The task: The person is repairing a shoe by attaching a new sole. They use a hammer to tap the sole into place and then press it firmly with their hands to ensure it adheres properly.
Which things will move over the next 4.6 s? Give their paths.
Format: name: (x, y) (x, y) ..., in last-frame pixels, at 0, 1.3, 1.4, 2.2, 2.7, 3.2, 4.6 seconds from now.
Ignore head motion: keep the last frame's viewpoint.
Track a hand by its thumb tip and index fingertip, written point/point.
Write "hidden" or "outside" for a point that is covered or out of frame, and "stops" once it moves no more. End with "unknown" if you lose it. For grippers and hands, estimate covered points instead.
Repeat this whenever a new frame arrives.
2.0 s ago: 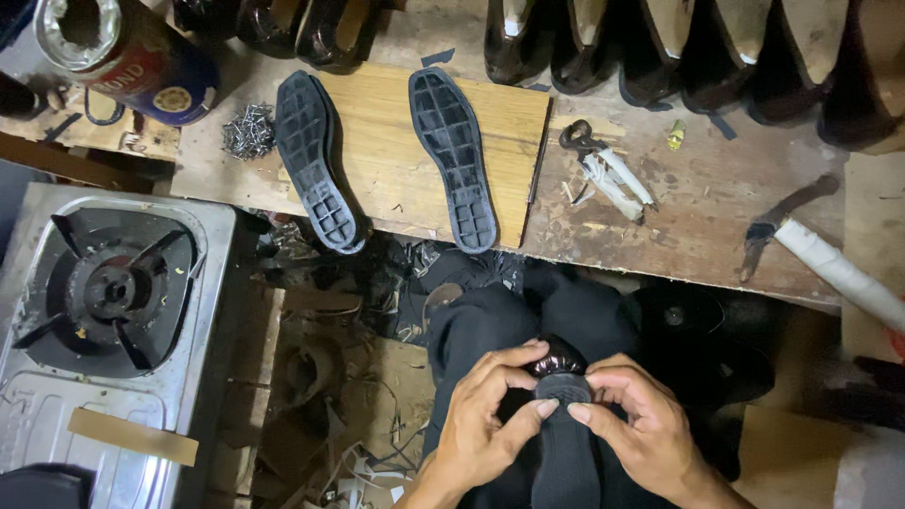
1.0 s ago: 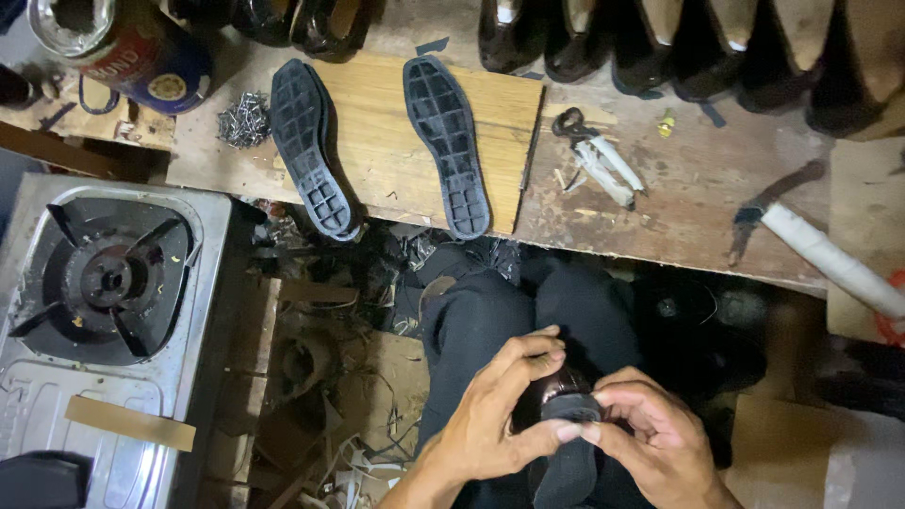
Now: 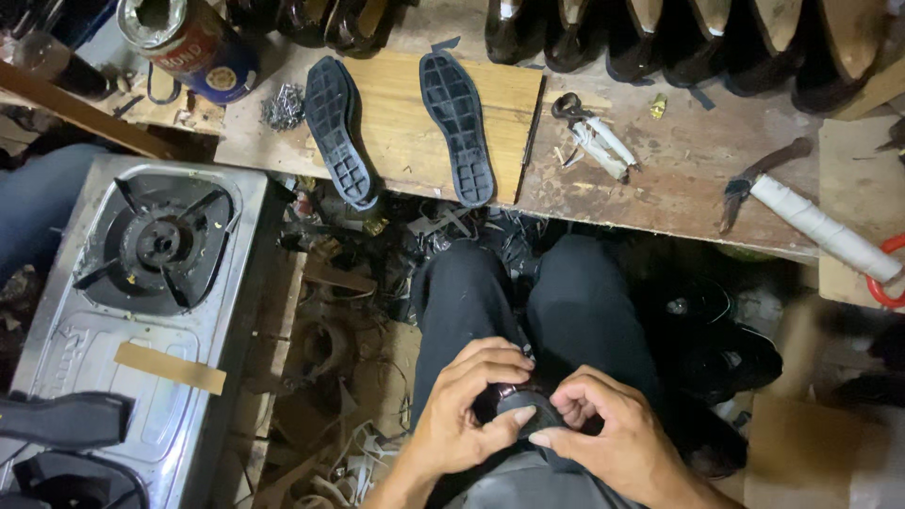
dark brown shoe with black sole: (526, 416) (502, 431) (503, 431) (516, 435) (511, 439) (546, 439) (536, 451)
left hand: (529, 415)/(522, 377) (495, 456)/(491, 412) (497, 448)/(491, 411) (503, 445)/(484, 425) (499, 469)/(479, 442) (551, 460)/(545, 405) (532, 482)/(535, 424)
right hand: (543, 434)/(559, 410) (523, 441)/(545, 436) (523, 439)/(543, 435) (535, 450)/(557, 434) (536, 449)/(560, 433) (557, 450)/(567, 436) (560, 471)/(560, 444)

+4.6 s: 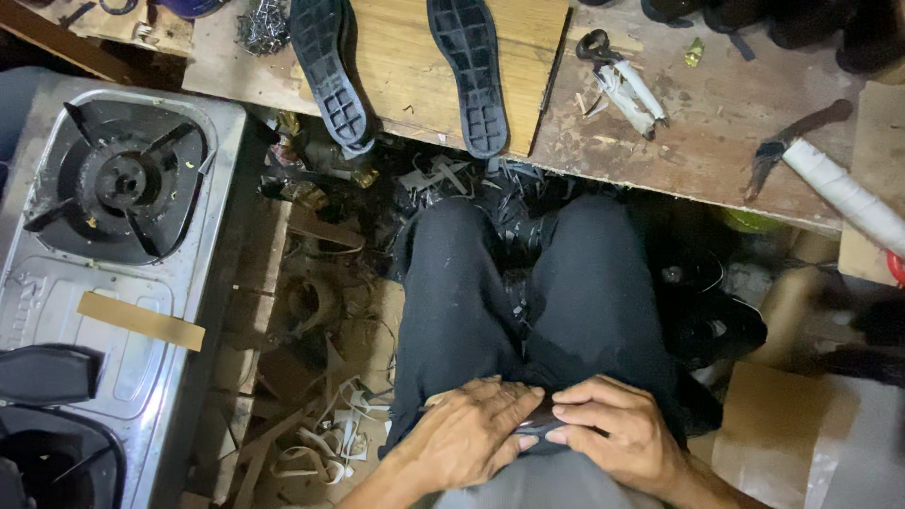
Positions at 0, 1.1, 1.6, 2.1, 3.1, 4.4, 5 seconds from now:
dark brown shoe with black sole: (534, 417) (517, 361) (507, 404) (512, 406) (529, 389) (543, 377) (542, 380)
hammer with white wrapped handle: (834, 185) (834, 185) hidden hidden hidden (818, 241) (628, 410)
left hand: (530, 448)/(535, 391) (472, 362)/(448, 311) (468, 435)/(467, 376) (500, 429)/(486, 392) (494, 403)/(482, 352) (533, 273)/(536, 240) (536, 272)/(540, 274)
right hand: (557, 438)/(559, 411) (589, 384)/(581, 343) (549, 428)/(550, 403) (533, 422)/(543, 376) (577, 417)/(580, 374) (799, 214)/(865, 146) (595, 376)/(593, 353)

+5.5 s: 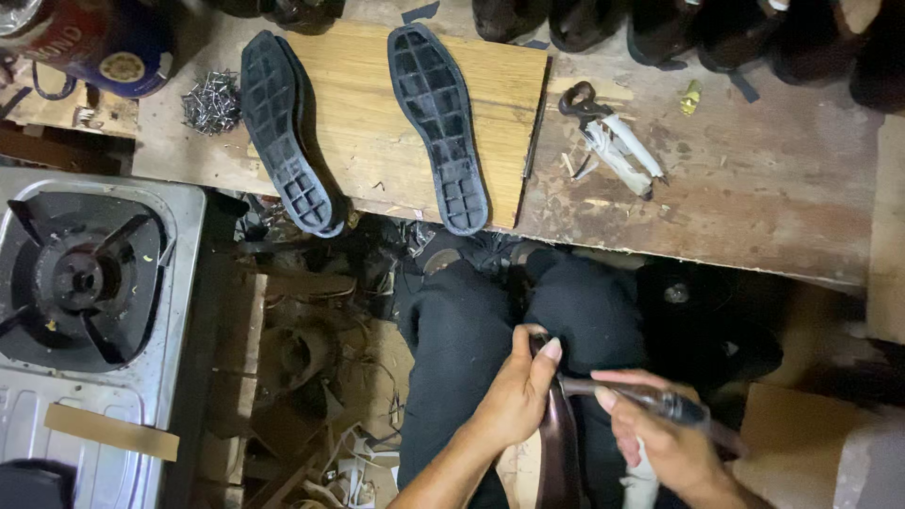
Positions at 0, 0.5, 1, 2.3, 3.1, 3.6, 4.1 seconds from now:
dark brown shoe with black sole: (549, 438) (551, 443) (583, 477) outside outside outside (527, 389)
hammer with white wrapped handle: (646, 438) (650, 392) (718, 508) outside outside outside outside
left hand: (551, 347)/(545, 336) (591, 401)/(539, 337) outside/(598, 420) outside outside/(643, 482) outside (509, 386)/(565, 398)
right hand: (609, 401)/(597, 385) (593, 350)/(582, 350) (672, 490)/(650, 441) outside outside (661, 501)/(657, 430) outside/(613, 475)

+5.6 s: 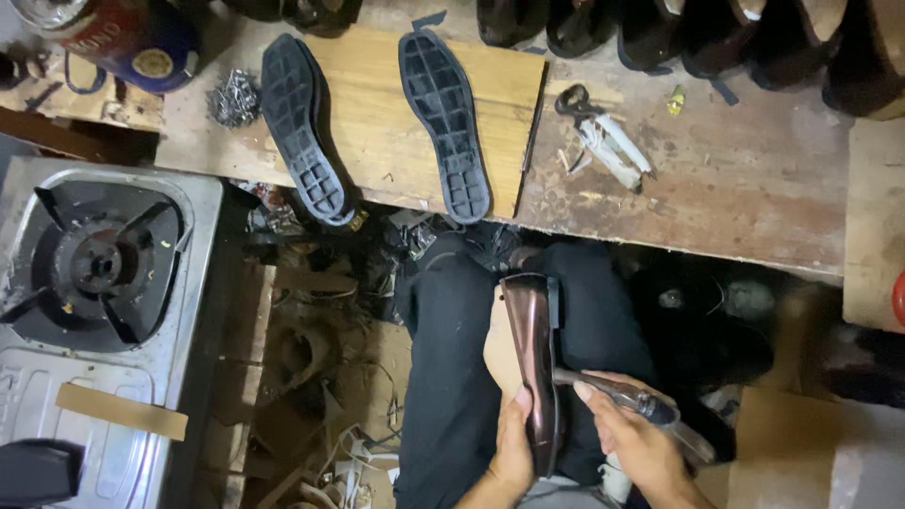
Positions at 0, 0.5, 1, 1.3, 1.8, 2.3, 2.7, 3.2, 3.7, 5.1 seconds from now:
dark brown shoe with black sole: (529, 365) (526, 363) (539, 402) (540, 410) (541, 403) (544, 443) outside outside (524, 428) (533, 387)
hammer with white wrapped handle: (629, 427) (624, 383) (646, 420) (641, 422) (666, 365) (679, 446) outside (697, 503) outside (653, 500)
left hand: (521, 386)/(549, 385) (524, 390)/(531, 357) (522, 321)/(531, 313) (534, 328)/(537, 333) (548, 341)/(547, 341) (547, 396)/(537, 393) outside outside (455, 405)/(502, 427) (525, 401)/(531, 380)
right hand: (584, 396)/(579, 392) (581, 339)/(579, 345) (615, 380)/(598, 368) (601, 392)/(588, 379) (597, 351)/(589, 351) (630, 441)/(608, 406) outside/(625, 493) outside/(624, 446) outside/(595, 495) (589, 474)/(586, 445)

